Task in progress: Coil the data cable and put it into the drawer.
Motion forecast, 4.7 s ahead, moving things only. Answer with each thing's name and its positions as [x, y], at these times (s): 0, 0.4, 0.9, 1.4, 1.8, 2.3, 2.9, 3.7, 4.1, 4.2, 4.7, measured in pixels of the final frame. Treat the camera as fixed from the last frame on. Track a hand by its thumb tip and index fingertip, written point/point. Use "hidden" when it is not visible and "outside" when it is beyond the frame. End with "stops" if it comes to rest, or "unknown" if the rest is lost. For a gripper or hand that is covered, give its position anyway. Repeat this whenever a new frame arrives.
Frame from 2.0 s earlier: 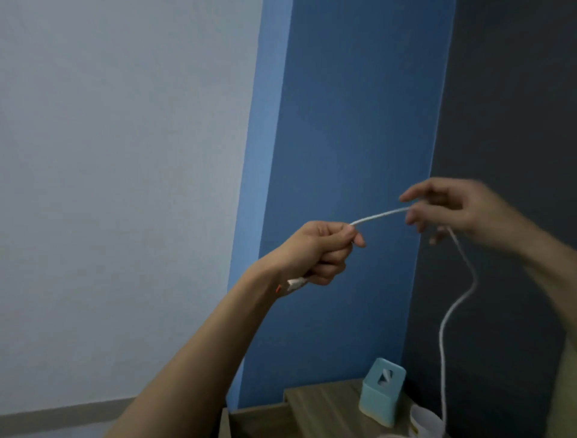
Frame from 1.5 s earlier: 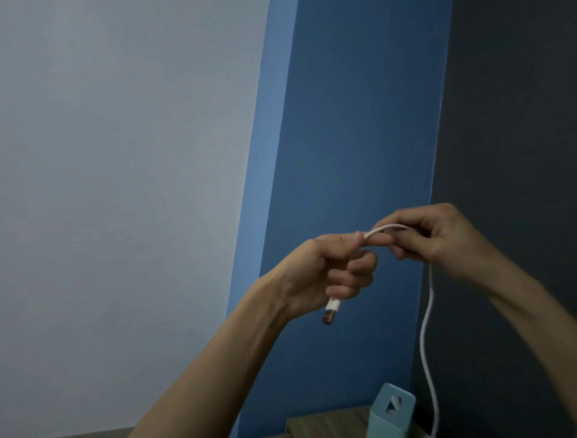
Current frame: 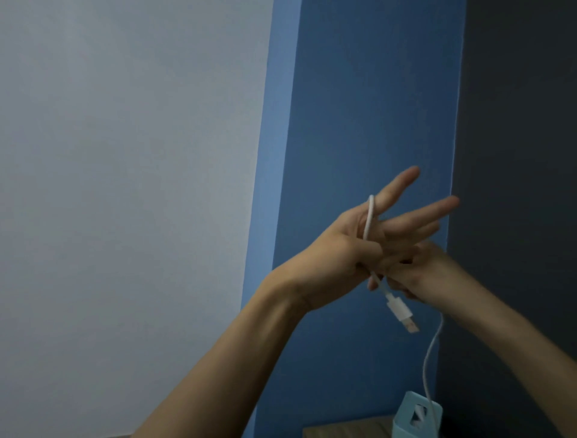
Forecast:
white USB data cable: [371, 244] [388, 285] [397, 251] [390, 276] [396, 264] [405, 266] [405, 245] [374, 234] [390, 252] [393, 248] [373, 249]
left hand: [377, 274]/[425, 183] [371, 278]/[408, 265] [394, 233]/[424, 255] [380, 270]/[399, 225] [393, 279]/[413, 303] [412, 257]/[436, 286] [415, 273]/[448, 244] [374, 260]/[410, 219] [403, 272]/[438, 262] [405, 271]/[450, 244] [391, 267]/[423, 228]
right hand: [368, 270]/[372, 284] [365, 301]/[379, 318] [390, 255]/[401, 256] [397, 286]/[420, 296] [401, 262]/[412, 268] [421, 237]/[401, 240] [406, 208]/[392, 231] [393, 280]/[402, 305] [399, 227]/[402, 220] [398, 221]/[397, 219] [374, 259]/[377, 274]

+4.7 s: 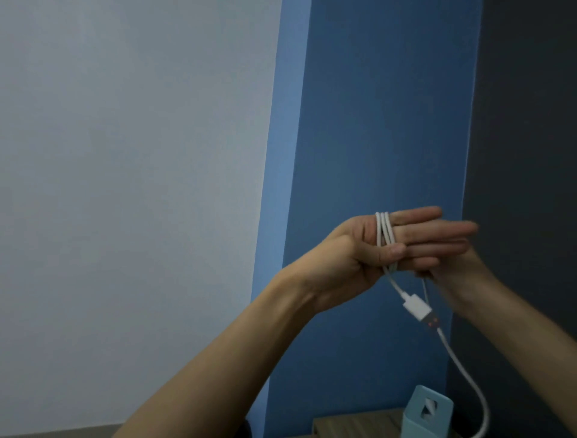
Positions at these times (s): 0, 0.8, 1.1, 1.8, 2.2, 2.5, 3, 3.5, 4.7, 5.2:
white USB data cable: [386, 237] [389, 256] [393, 253] [367, 242] [394, 266] [408, 261] [367, 238] [389, 269] [366, 255] [392, 273]
left hand: [404, 254]/[438, 214] [402, 271]/[428, 275] [404, 282]/[447, 242] [380, 267]/[408, 233] [408, 289]/[430, 290] [426, 283]/[456, 276] [392, 262]/[416, 218] [398, 278]/[435, 282] [381, 273]/[406, 253] [409, 298]/[425, 304]
right hand: [386, 247]/[390, 261] [394, 238]/[403, 236] [403, 241]/[397, 245] [388, 288]/[402, 313] [402, 234]/[410, 227] [416, 211]/[404, 219] [373, 278]/[384, 308] [395, 247]/[408, 255] [388, 297]/[389, 311] [408, 280]/[403, 255]

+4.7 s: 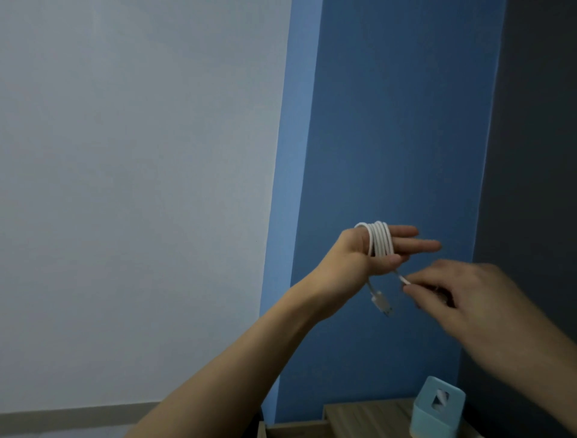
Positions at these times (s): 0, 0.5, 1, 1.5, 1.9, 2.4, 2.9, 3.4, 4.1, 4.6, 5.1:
white USB data cable: [380, 244] [406, 261] [380, 231] [404, 237] [406, 238] [415, 252] [403, 248] [429, 252] [412, 254] [416, 255] [419, 248]
left hand: [394, 262]/[420, 242] [423, 286]/[440, 291] [401, 245]/[409, 236] [429, 243]/[432, 238] [428, 250]/[434, 249] [427, 264]/[443, 276] [420, 257]/[431, 273] [445, 227]/[437, 231] [408, 219]/[410, 234] [405, 219]/[419, 218] [413, 239]/[423, 232]
right hand: [401, 285]/[402, 298] [423, 266]/[418, 242] [473, 238]/[476, 242] [377, 302]/[379, 315] [442, 261]/[452, 264] [460, 225]/[393, 214] [422, 238]/[406, 267] [436, 231]/[423, 256] [438, 238]/[433, 270] [483, 249]/[447, 233] [414, 246]/[426, 237]

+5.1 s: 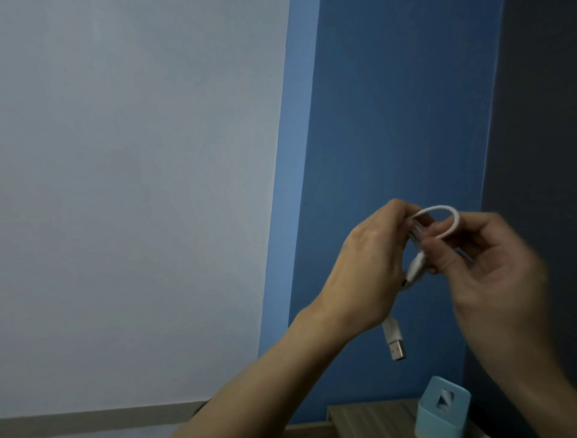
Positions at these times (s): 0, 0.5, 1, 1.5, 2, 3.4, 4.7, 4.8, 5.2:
white USB data cable: [419, 244] [417, 251] [418, 243] [366, 260] [380, 265] [380, 260] [392, 267] [390, 268] [393, 261]
left hand: [413, 235]/[423, 228] [436, 241]/[429, 229] [403, 216]/[424, 224] [381, 228]/[390, 241] [383, 228]/[391, 243] [367, 226]/[390, 237] [385, 230]/[405, 244] [385, 236]/[405, 247] [353, 271]/[372, 244]
right hand: [414, 241]/[426, 232] [432, 235]/[445, 231] [410, 263]/[387, 255] [481, 262]/[443, 250] [398, 271]/[420, 241] [474, 245]/[441, 247] [410, 282]/[384, 245] [414, 279]/[384, 250] [434, 284]/[397, 252]

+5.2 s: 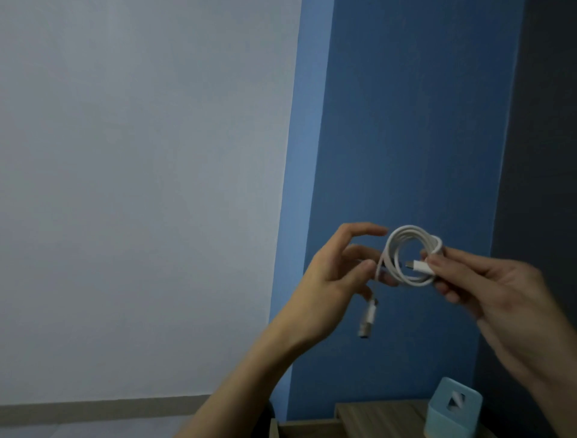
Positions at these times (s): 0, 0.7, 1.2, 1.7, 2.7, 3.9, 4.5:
white USB data cable: [411, 256] [398, 265] [399, 258] [406, 260] [405, 254] [419, 271] [396, 263]
left hand: [368, 267]/[389, 240] [390, 289]/[385, 293] [398, 268]/[389, 258] [397, 264]/[394, 226] [404, 258]/[385, 225] [344, 278]/[343, 276] [374, 268]/[375, 270]
right hand: [457, 279]/[414, 248] [444, 281]/[401, 255] [439, 271]/[403, 248] [455, 276]/[413, 251] [449, 272]/[410, 243] [479, 279]/[432, 252] [436, 267]/[409, 245]

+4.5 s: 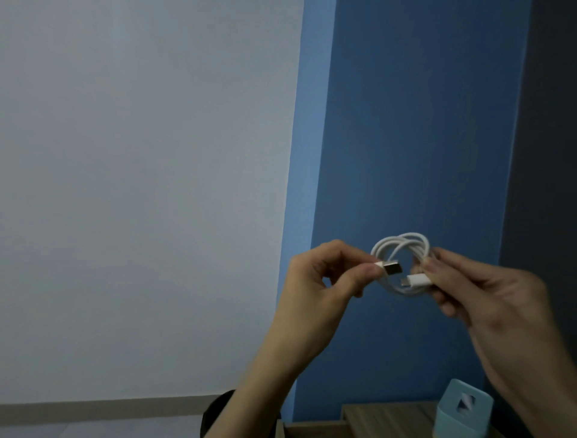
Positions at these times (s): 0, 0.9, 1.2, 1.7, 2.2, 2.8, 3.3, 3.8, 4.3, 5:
white USB data cable: [402, 263] [403, 273] [405, 268] [407, 276] [409, 269] [377, 281] [371, 272] [362, 279] [370, 271] [378, 272]
left hand: [380, 267]/[380, 269] [409, 262]/[385, 253] [400, 258]/[417, 268] [392, 282]/[375, 302] [393, 278]/[370, 297] [359, 284]/[369, 280] [361, 243]/[360, 274] [352, 259]/[345, 278] [363, 250]/[358, 272] [366, 248]/[363, 267]
right hand: [444, 266]/[415, 244] [438, 280]/[415, 256] [442, 275]/[419, 259] [461, 285]/[414, 261] [460, 273]/[411, 261] [414, 281]/[376, 275] [436, 326]/[379, 273] [472, 352]/[402, 292] [383, 286]/[393, 278] [410, 293]/[379, 290]

